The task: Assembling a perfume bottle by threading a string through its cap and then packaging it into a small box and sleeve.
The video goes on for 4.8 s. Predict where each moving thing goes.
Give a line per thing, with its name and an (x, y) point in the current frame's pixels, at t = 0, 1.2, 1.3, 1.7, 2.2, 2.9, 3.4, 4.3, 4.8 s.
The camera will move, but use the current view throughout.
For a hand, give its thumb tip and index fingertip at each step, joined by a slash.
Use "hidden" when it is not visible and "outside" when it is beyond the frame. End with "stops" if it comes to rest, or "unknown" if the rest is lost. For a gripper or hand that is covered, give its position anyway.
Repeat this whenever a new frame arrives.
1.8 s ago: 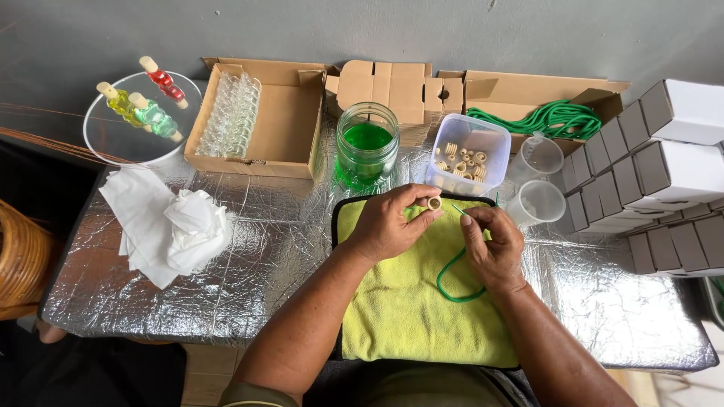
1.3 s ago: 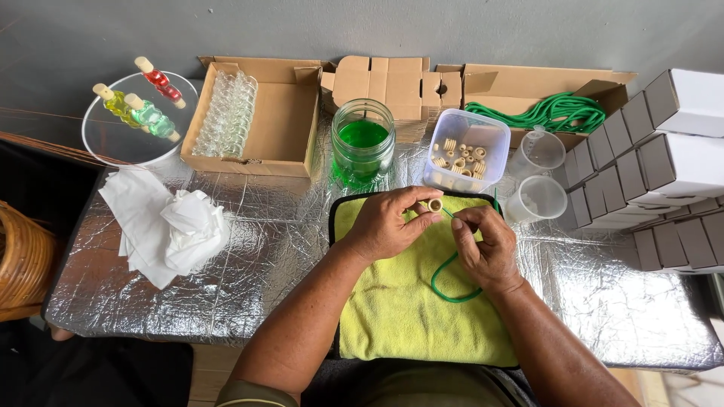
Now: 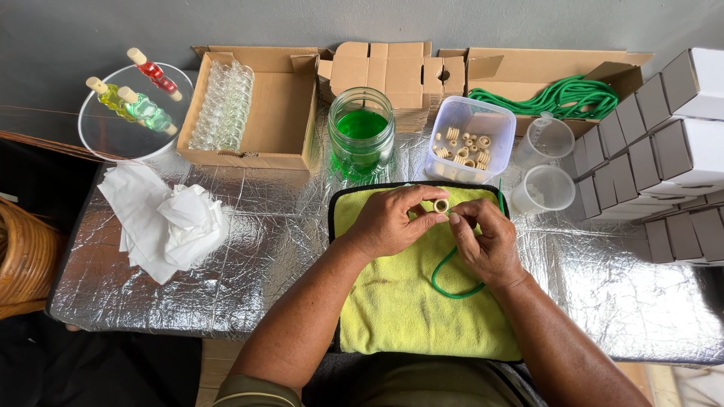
wooden bottle cap: (441, 206) (447, 208) (449, 209) (451, 210) (453, 215) (455, 212) (453, 217) (446, 220) (445, 221)
green string: (436, 279) (438, 277) (438, 276) (438, 277) (435, 277) (437, 272) (437, 274) (434, 275) (444, 257)
left hand: (444, 214)/(446, 194) (441, 207)/(448, 197) (442, 208)/(444, 195) (445, 209)/(442, 203) (440, 204)/(444, 206) (432, 207)/(429, 207) (437, 206)/(429, 207) (439, 203)/(431, 214) (411, 187)/(410, 201)
right hand: (453, 212)/(453, 211) (452, 214)/(452, 208) (451, 215)/(452, 208) (451, 217)/(453, 202) (453, 221)/(454, 199) (452, 218)/(453, 199) (452, 225)/(446, 202) (441, 227)/(442, 207) (440, 227)/(439, 207)

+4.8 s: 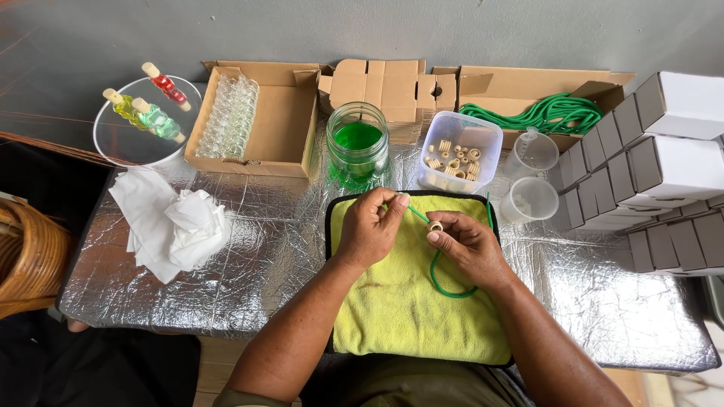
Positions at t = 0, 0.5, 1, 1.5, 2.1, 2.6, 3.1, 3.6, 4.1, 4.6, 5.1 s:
wooden bottle cap: (436, 228) (436, 227) (434, 228) (431, 231) (430, 237) (417, 244) (389, 231) (389, 231) (395, 230) (400, 233) (382, 229)
green string: (433, 262) (413, 210) (396, 203) (394, 206) (390, 212) (387, 218) (379, 224) (375, 220) (376, 216) (375, 218) (408, 242)
left hand: (402, 196)/(402, 209) (369, 176)/(373, 186) (336, 167)/(344, 177) (323, 166)/(332, 172) (312, 164)/(321, 168) (320, 164)/(324, 168) (323, 167)/(328, 167) (338, 170)/(344, 173) (311, 163)/(320, 164) (281, 160)/(289, 160) (349, 175)/(354, 176)
right hand: (431, 234)/(431, 216) (431, 233)/(430, 217) (431, 233)/(429, 218) (429, 235)/(427, 221) (425, 244)/(424, 231) (414, 256)/(413, 221) (427, 263)/(422, 237) (389, 239)/(389, 222) (393, 236)/(395, 223) (399, 240)/(398, 226) (467, 263)/(462, 243)

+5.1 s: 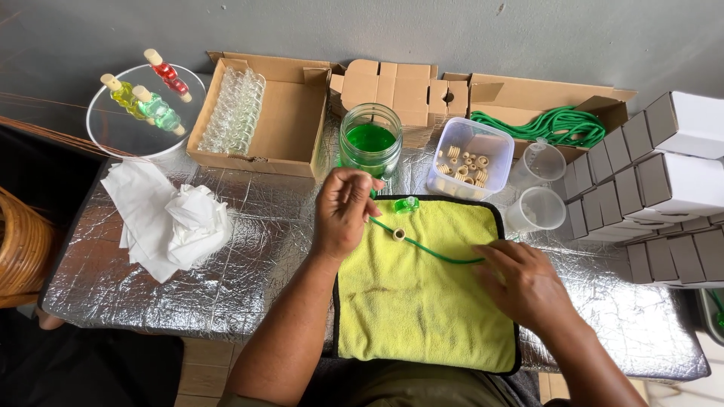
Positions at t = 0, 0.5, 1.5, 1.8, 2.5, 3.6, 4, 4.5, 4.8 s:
wooden bottle cap: (398, 234) (401, 236) (411, 239) (413, 240) hidden (404, 251) hidden hidden hidden
green string: (424, 249) (441, 252) (422, 228) (415, 231) (427, 242) (425, 226) (414, 227) (430, 253) (430, 264)
left hand: (367, 178)/(371, 179) (401, 200)/(391, 200) (421, 209)/(418, 196) (421, 209)/(414, 195) (430, 224)/(421, 194) (426, 207)/(425, 214) (426, 235)/(444, 247) (428, 233)/(440, 240) (429, 229)/(440, 238)
right hand: (478, 271)/(472, 250) (500, 267)/(495, 262) (428, 235)/(428, 222) (422, 236)/(420, 226) (429, 220)/(422, 219) (448, 173)/(447, 177) (439, 256)/(435, 257) (442, 298)/(434, 291) (441, 324)/(434, 319)

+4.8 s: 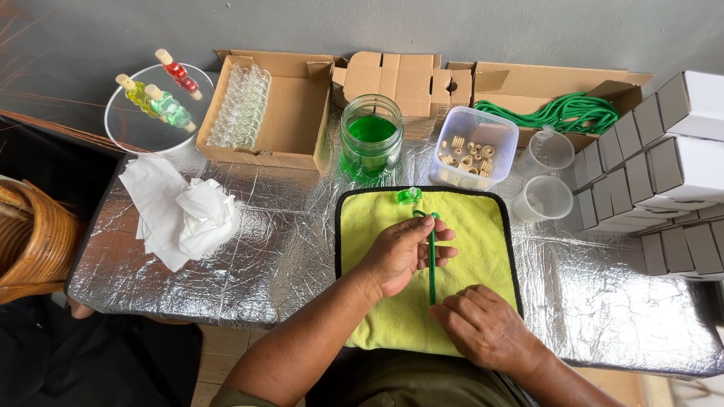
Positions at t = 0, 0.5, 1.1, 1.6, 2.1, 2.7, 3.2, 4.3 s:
wooden bottle cap: hidden (435, 203) (454, 211) (463, 228) (460, 233) (456, 222) (454, 217) (456, 215)
green string: (432, 253) (438, 258) (436, 279) (428, 286) (432, 286) (435, 287) (435, 288) (452, 220)
left hand: (432, 219)/(443, 228) (433, 217)/(447, 226) (449, 225)/(461, 239) (453, 237)/(454, 246) (444, 228)/(443, 236) (441, 223)/(444, 235) (440, 219)/(444, 228) (436, 218)/(441, 214)
right hand: (442, 313)/(434, 308) (447, 335)/(441, 328) (468, 292)/(473, 271) (465, 239)/(454, 217) (460, 240)/(450, 223) (471, 216)/(455, 208) (456, 225)/(449, 205) (479, 240)/(473, 225)

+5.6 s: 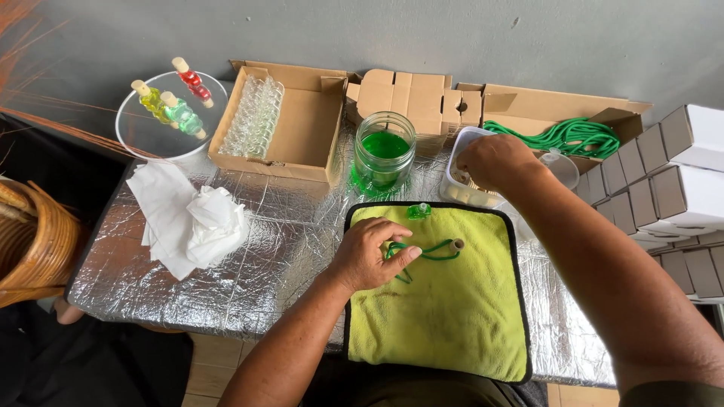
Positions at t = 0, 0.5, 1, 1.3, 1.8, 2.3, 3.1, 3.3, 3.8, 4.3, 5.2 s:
green string: (425, 252) (425, 252) (425, 252) (425, 252) (425, 252) (405, 245) (408, 242) (404, 272) (461, 247) (472, 245) (460, 233)
small wooden bead: hidden hidden (454, 193) (439, 249) (405, 220) (398, 216) (397, 217) (396, 215) (440, 200) (444, 195) (437, 196)
left hand: (417, 249)/(409, 236) (393, 223)/(392, 231) (411, 242)/(408, 220) (435, 257)/(439, 239) (408, 226)/(408, 216) (399, 222)/(399, 208) (399, 222)/(398, 210) (398, 221)/(398, 209) (438, 210)/(440, 192) (445, 204)/(442, 188) (431, 198)/(432, 186)
right hand: (476, 168)/(472, 169) (475, 162)/(465, 166) (468, 210)/(459, 203) (442, 251)/(436, 243) (433, 270)/(416, 260) (411, 271)/(401, 271) (403, 270)/(406, 263) (405, 272)/(404, 267) (442, 218)/(443, 215) (448, 215)/(450, 214) (446, 207)/(444, 209)

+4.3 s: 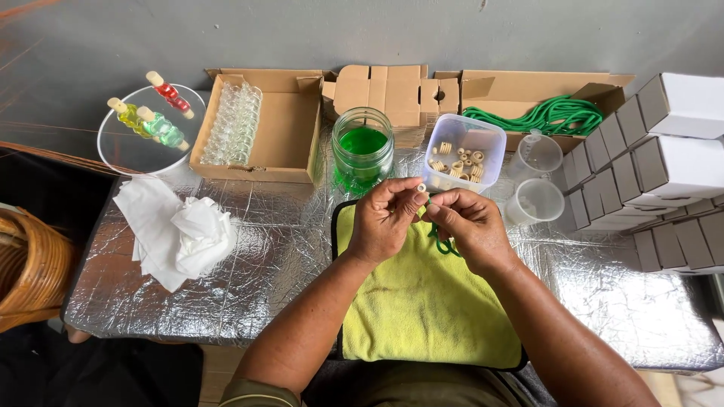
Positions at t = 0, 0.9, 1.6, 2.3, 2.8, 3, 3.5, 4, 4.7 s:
green string: (439, 237) (425, 225) (404, 191) (408, 214) (416, 215) (413, 215) (409, 215) (421, 221) (434, 228)
left hand: (423, 197)/(419, 181) (409, 192)/(410, 180) (405, 191)/(410, 178) (404, 191)/(413, 183) (410, 196)/(416, 184) (408, 195)/(413, 183) (406, 194)/(409, 181) (413, 198)/(413, 184) (424, 202)/(420, 187)
right hand: (427, 207)/(429, 206) (424, 200)/(422, 202) (412, 193)/(414, 195) (416, 192)/(413, 204) (424, 194)/(421, 200) (417, 195)/(414, 198) (411, 196)/(410, 197) (420, 195)/(417, 192) (428, 201)/(426, 194)

